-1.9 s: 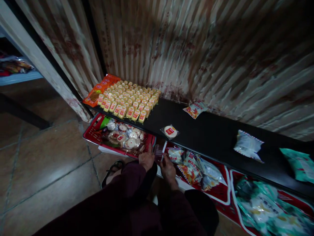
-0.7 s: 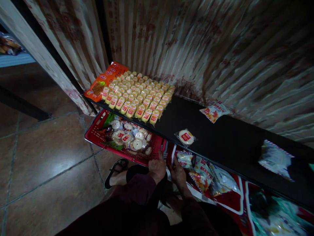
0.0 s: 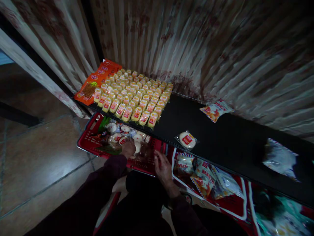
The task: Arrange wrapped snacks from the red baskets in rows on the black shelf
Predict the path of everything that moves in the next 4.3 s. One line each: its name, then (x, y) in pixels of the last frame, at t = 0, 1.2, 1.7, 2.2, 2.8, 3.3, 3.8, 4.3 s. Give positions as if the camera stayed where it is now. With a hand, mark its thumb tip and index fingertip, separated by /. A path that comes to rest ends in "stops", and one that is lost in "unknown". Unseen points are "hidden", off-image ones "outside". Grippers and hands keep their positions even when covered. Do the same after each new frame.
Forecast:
right hand: (157, 158)/(155, 151) (149, 158)/(143, 157) (147, 159)/(143, 156) (147, 158)/(143, 155) (147, 153)/(148, 145) (148, 154)/(149, 146) (147, 156)/(151, 146) (148, 161)/(149, 148)

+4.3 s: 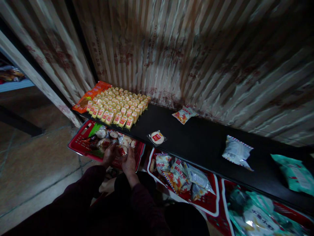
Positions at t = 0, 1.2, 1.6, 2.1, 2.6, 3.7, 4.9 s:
round white wrapped cake with red label: (121, 151) (120, 154) (119, 150) (123, 146) (122, 145) (128, 139) (125, 137)
left hand: (117, 149)/(119, 145) (117, 147)/(118, 144) (117, 141)/(118, 141) (119, 146)/(120, 142) (118, 143)/(119, 139) (123, 138)/(123, 134) (122, 139)/(125, 138)
right hand: (126, 158)/(128, 147) (124, 152)/(123, 152) (122, 149)/(123, 147) (126, 148)/(128, 145) unknown

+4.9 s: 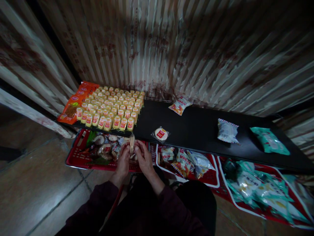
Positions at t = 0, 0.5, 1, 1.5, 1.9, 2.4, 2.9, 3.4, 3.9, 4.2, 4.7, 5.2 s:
round white wrapped cake with red label: (132, 144) (136, 141) (145, 125) (152, 110) (154, 104) (152, 102) (151, 102) stops
left hand: (129, 146)/(131, 143) (133, 145)/(133, 138) (139, 129)/(143, 122) (149, 113)/(150, 107) (152, 106)/(151, 100) (151, 107)/(152, 101) (150, 107)/(150, 101) (149, 108)/(151, 101) (146, 109)/(148, 103) (144, 116)/(142, 105) (140, 117)/(139, 107) (139, 117)/(138, 107)
right hand: (137, 148)/(136, 141) (142, 142)/(140, 138) (151, 126)/(151, 123) (157, 113)/(156, 110) (158, 106)/(157, 103) (157, 104)/(157, 102) (156, 102)/(155, 101) (154, 101)/(154, 99) (150, 98)/(147, 97) (144, 100)/(143, 97) (141, 102)/(141, 98) (141, 101)/(140, 98)

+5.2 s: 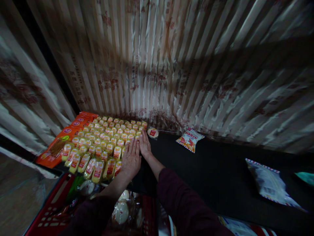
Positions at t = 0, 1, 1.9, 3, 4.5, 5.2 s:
round white wrapped cake with red label: (175, 186) (175, 186) (174, 188) (167, 180) (163, 169) (164, 169)
left hand: (140, 156)/(139, 142) (149, 173)/(149, 157) (168, 200)/(167, 186) (161, 195)/(164, 182) (161, 178)/(161, 173) (158, 177)/(159, 170)
right hand: (142, 135)/(141, 130) (152, 145)/(149, 140) (187, 190)/(186, 179) (177, 183)/(175, 173) (176, 175)/(173, 165) (172, 173)/(168, 167)

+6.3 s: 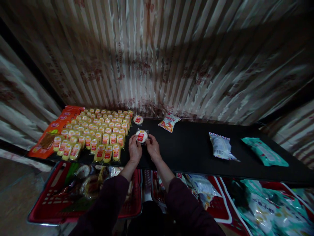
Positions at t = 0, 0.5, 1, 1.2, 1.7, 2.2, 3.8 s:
round white wrapped cake with red label: (141, 136) (140, 128) (140, 123) (138, 122) (138, 122) (137, 121) (136, 123)
left hand: (137, 142)/(138, 136) (137, 134)/(137, 128) (138, 131)/(139, 125) (137, 131)/(139, 125) (137, 132)/(138, 126) (138, 133)/(138, 125) (138, 144)/(140, 138)
right hand: (147, 139)/(147, 134) (143, 132)/(146, 126) (142, 127)/(145, 122) (142, 126)/(144, 121) (142, 124)/(143, 121) (142, 121)/(143, 118) (139, 144)/(137, 138)

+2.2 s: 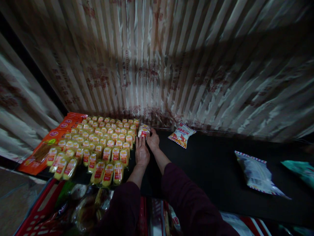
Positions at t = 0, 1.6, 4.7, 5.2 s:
left hand: (144, 147)/(144, 137) (144, 162)/(147, 154) (119, 229)/(124, 210) (118, 218)/(120, 206)
right hand: (148, 133)/(150, 128) (146, 164)/(143, 155) (123, 212)/(124, 208) (124, 213)/(124, 212)

